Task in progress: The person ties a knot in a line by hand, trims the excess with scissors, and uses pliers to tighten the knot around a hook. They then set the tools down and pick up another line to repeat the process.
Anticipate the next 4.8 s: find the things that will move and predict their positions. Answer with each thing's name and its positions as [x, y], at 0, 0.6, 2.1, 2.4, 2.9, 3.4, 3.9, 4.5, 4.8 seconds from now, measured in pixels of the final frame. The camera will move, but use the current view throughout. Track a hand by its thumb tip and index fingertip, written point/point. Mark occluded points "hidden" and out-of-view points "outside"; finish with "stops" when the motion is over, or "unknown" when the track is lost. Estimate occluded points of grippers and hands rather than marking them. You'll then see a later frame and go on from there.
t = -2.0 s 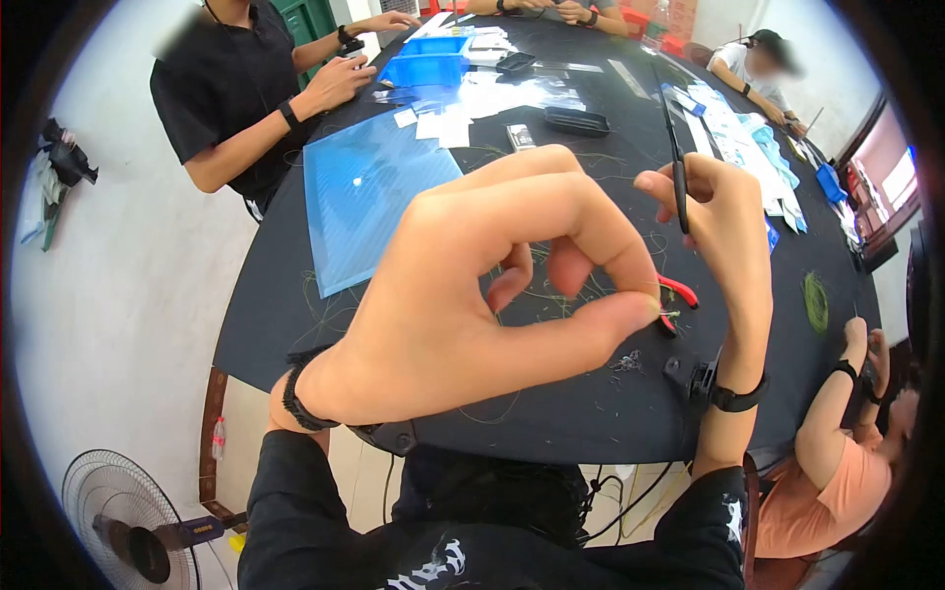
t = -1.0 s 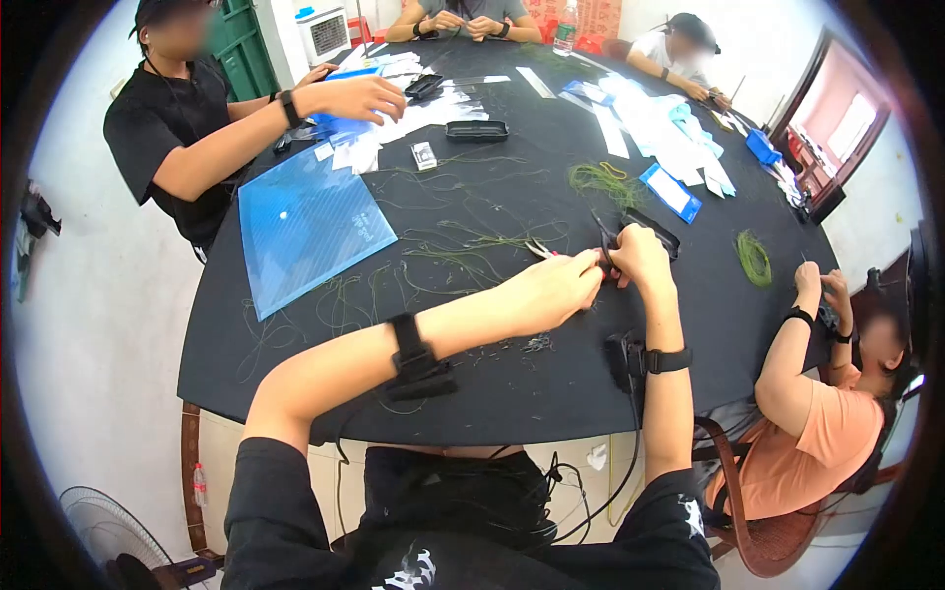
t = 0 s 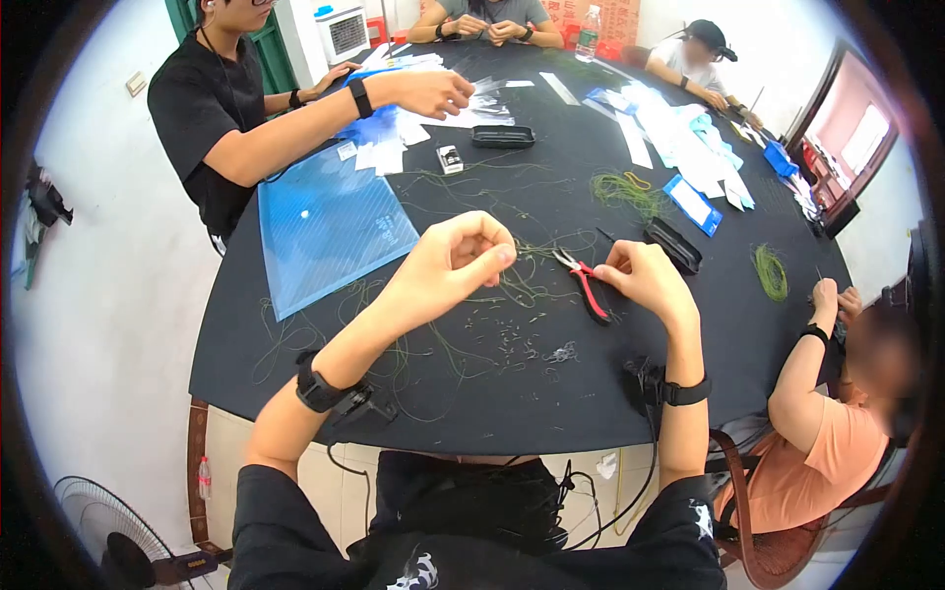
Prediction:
red-handled pliers: [583, 274] [573, 269] [512, 302] [509, 305] [508, 309] [506, 294] [506, 290] [503, 308] [502, 309]
green fishing line with hook: [517, 252] [486, 277] [504, 303] [502, 305] [502, 306] [503, 279] [500, 284] [492, 285] [499, 301]
left hand: [516, 255]/[511, 259] [481, 277]/[479, 277] [499, 304]/[484, 326] [494, 304]/[482, 326] [489, 305]/[493, 327] [487, 278]/[486, 270] [484, 291]/[480, 274] [483, 290]/[479, 277] [485, 306]/[480, 290]
right hand: [598, 275]/[617, 271] [592, 296]/[608, 283] [548, 311]/[537, 318] [545, 314]/[535, 322] [544, 316]/[539, 324] [546, 301]/[541, 308] [545, 300]/[540, 311] [540, 318]/[533, 324] [545, 323]/[537, 327]

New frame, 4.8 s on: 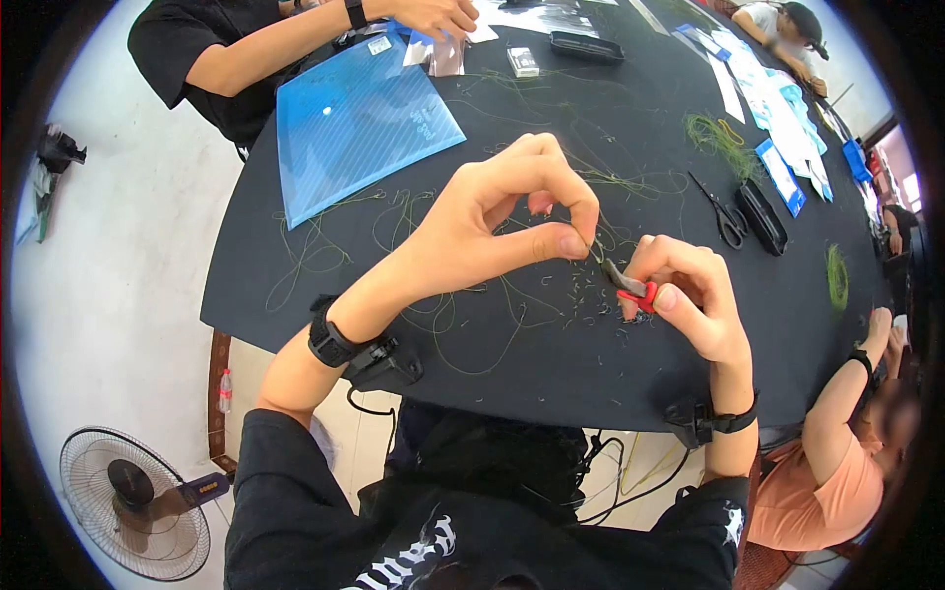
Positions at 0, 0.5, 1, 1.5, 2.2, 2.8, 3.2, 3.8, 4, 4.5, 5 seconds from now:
red-handled pliers: [639, 292] [638, 291] [635, 289] [636, 289] [635, 294] [635, 291] [635, 291] [620, 317] [651, 323] [624, 333] [621, 341]
green fishing line with hook: [595, 252] [596, 255] [593, 251] [593, 252] [591, 251] [591, 249] [590, 249] [588, 254] [583, 291] [581, 331] [578, 340]
left hand: [577, 257]/[576, 234] [579, 257]/[579, 238] [570, 258]/[573, 233] [570, 262]/[574, 236] [568, 256]/[569, 235] [567, 257]/[570, 232] [569, 255]/[568, 231] [569, 255]/[569, 234] [571, 295]/[565, 273] [573, 336]/[566, 317] [573, 346]/[566, 326]
right hand: [650, 294]/[632, 293] [651, 292]/[631, 289] [647, 288]/[631, 287] [648, 289]/[635, 291] [647, 291]/[636, 295] [647, 290]/[636, 293] [646, 286]/[635, 294] [633, 322]/[622, 313] [667, 327]/[637, 320] [635, 338]/[623, 328] [629, 349]/[617, 337]

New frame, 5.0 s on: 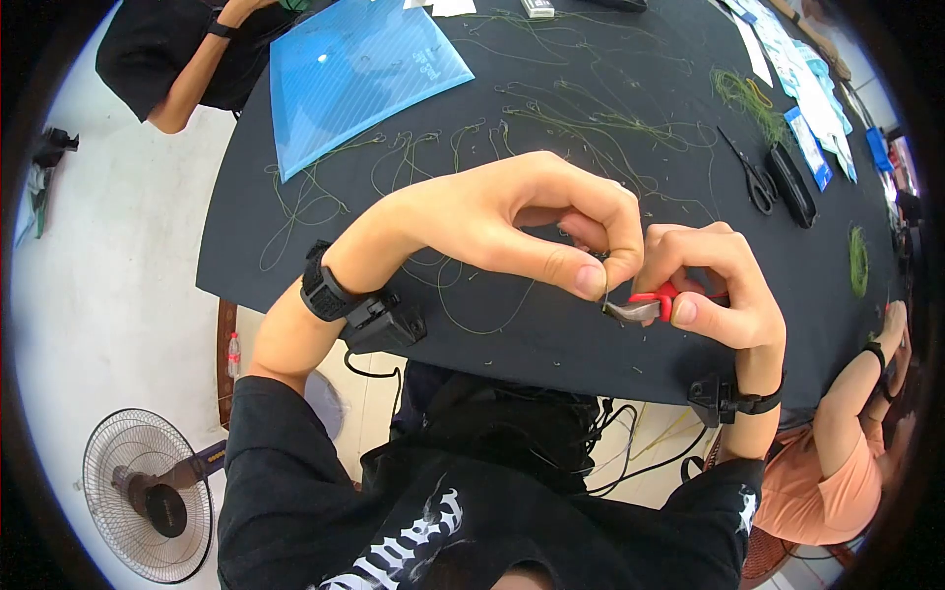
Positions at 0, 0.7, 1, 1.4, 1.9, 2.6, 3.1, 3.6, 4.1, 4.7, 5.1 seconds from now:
red-handled pliers: [654, 304] [647, 301] [648, 299] [648, 292] [643, 272] [645, 272] [639, 268] [639, 272] [641, 281] [634, 283] [638, 288]
green fishing line with hook: [605, 301] [609, 293] [609, 292] [610, 280] [610, 249] [605, 247] [605, 247] [602, 249] [598, 252] [589, 263] [587, 267]
left hand: [603, 309]/[592, 283] [601, 304]/[596, 289] [600, 301]/[596, 286] [603, 289]/[595, 281] [611, 262]/[610, 259] [598, 262]/[581, 247] [608, 252]/[575, 238] [600, 253]/[582, 242] [603, 262]/[578, 249] [585, 266]/[568, 245] [585, 271]/[567, 253]
right hand: [665, 315]/[648, 299] [659, 306]/[647, 298] [661, 299]/[650, 299] [663, 294]/[649, 295] [666, 266]/[636, 278] [665, 260]/[645, 285] [671, 264]/[628, 279] [668, 253]/[630, 283] [662, 265]/[641, 293] [650, 277]/[630, 279] [650, 285]/[632, 282]

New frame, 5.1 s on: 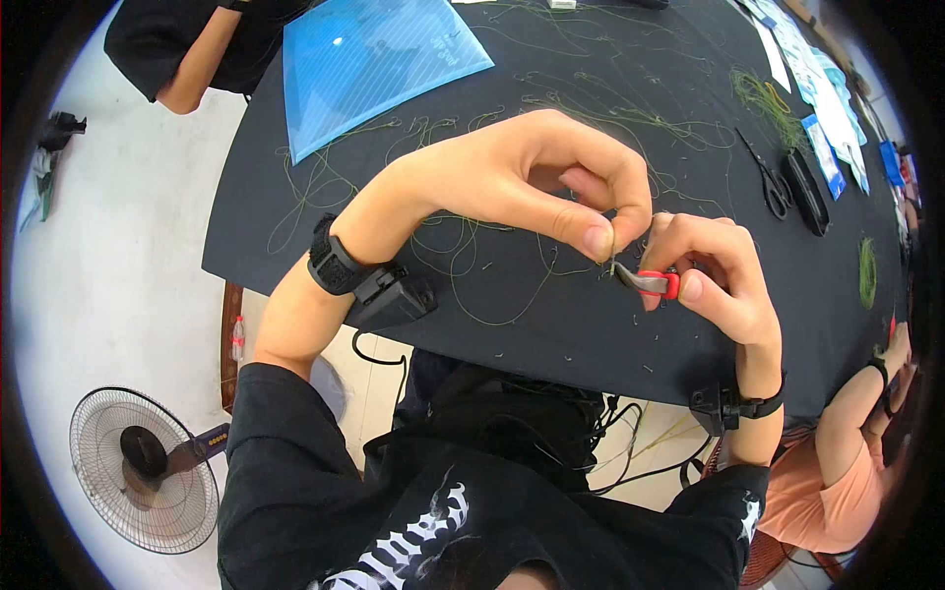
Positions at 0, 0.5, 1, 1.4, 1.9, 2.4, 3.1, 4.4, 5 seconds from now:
red-handled pliers: [660, 285] [662, 286] [660, 287] [655, 286] [702, 229] [679, 257] stops
green fishing line with hook: [613, 261] [616, 259] [614, 261] [607, 262] [652, 118] [653, 195] [655, 207] stops
left hand: [616, 265]/[595, 246] [615, 268]/[593, 244] [614, 265]/[595, 246] [609, 274]/[591, 249] [599, 110]/[597, 81] [616, 182]/[608, 172] [631, 212]/[621, 191] [622, 221]/[613, 188] [619, 206]/[601, 180]
right hand: [674, 282]/[653, 278] [678, 285]/[655, 280] [673, 285]/[653, 280] [670, 286]/[652, 284] [734, 222]/[691, 237] [705, 253]/[670, 255] [706, 251]/[676, 255] [714, 254]/[676, 259] [710, 248]/[674, 254]

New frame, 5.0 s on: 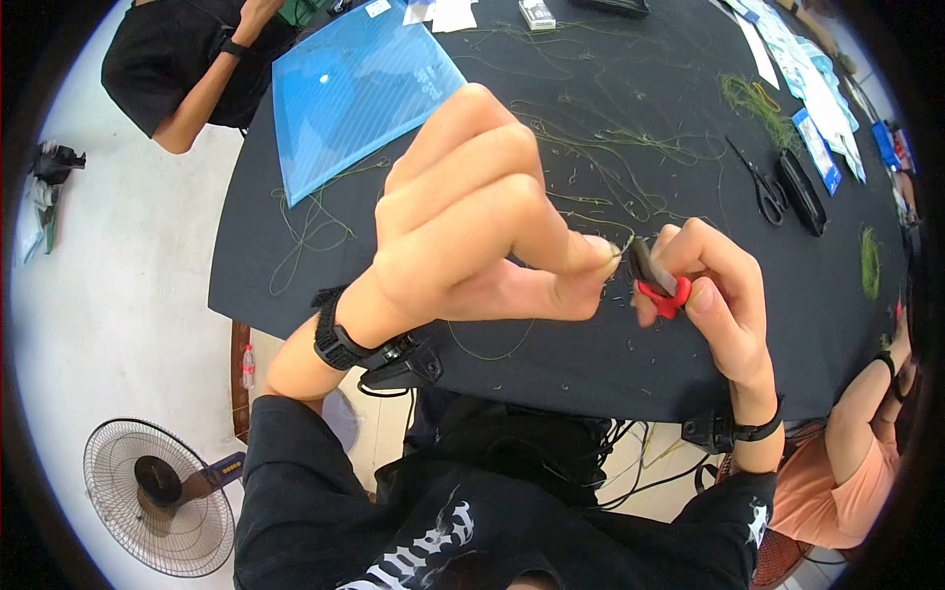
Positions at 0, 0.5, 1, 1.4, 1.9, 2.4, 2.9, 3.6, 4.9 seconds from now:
red-handled pliers: [663, 291] [663, 236] [670, 215] [670, 214] [684, 212] [646, 236] [663, 242] [673, 221] [668, 236]
green fishing line with hook: [626, 246] [599, 120] [604, 161] [613, 175] [589, 148] [585, 158] [556, 105] [617, 189] [627, 243]
left hand: [593, 253]/[567, 238] [579, 118]/[579, 121] [593, 146]/[610, 164] [599, 166]/[613, 180] [582, 135]/[592, 148] [570, 131]/[577, 160] [559, 94]/[557, 107] [598, 183]/[603, 174] [609, 237]/[610, 225]
right hand: [688, 285]/[656, 289] [643, 274]/[613, 233] [653, 230]/[623, 217] [666, 225]/[623, 205] [671, 221]/[639, 190] [629, 262]/[608, 244] [655, 253]/[608, 245] [673, 211]/[618, 208] [659, 240]/[622, 243]

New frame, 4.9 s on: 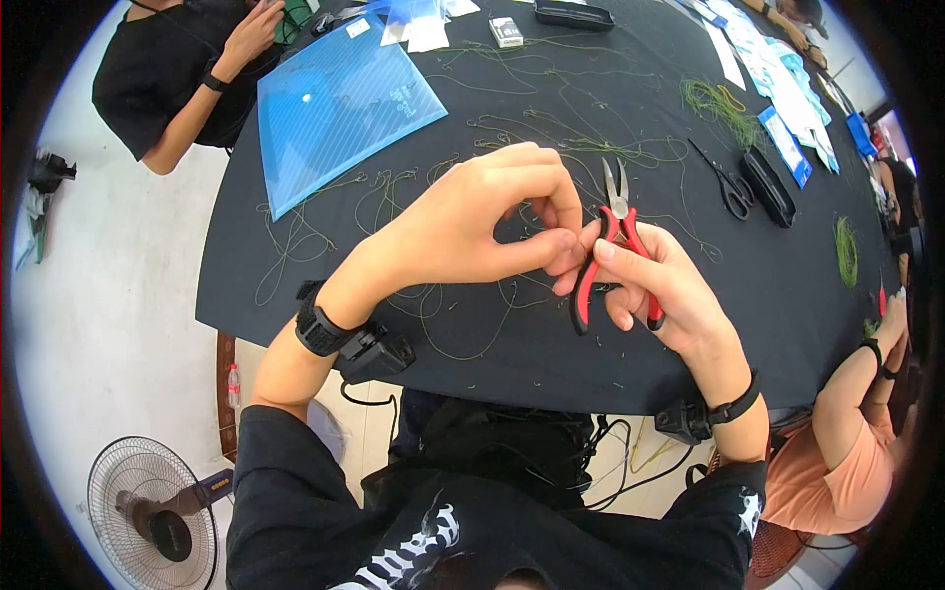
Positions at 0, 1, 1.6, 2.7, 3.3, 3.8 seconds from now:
green fishing line with hook: [577, 243] [583, 252] [603, 234] [576, 186] [554, 169] [576, 188]
left hand: [560, 239]/[560, 228] [565, 246]/[567, 233] [581, 244]/[579, 218] [543, 186]/[550, 174] [516, 168]/[524, 158] [532, 186]/[538, 179]
right hand: [606, 239]/[575, 244] [594, 257]/[575, 269] [617, 217]/[593, 223] [612, 209]/[586, 233] [580, 252]/[587, 256] [582, 253]/[605, 254]

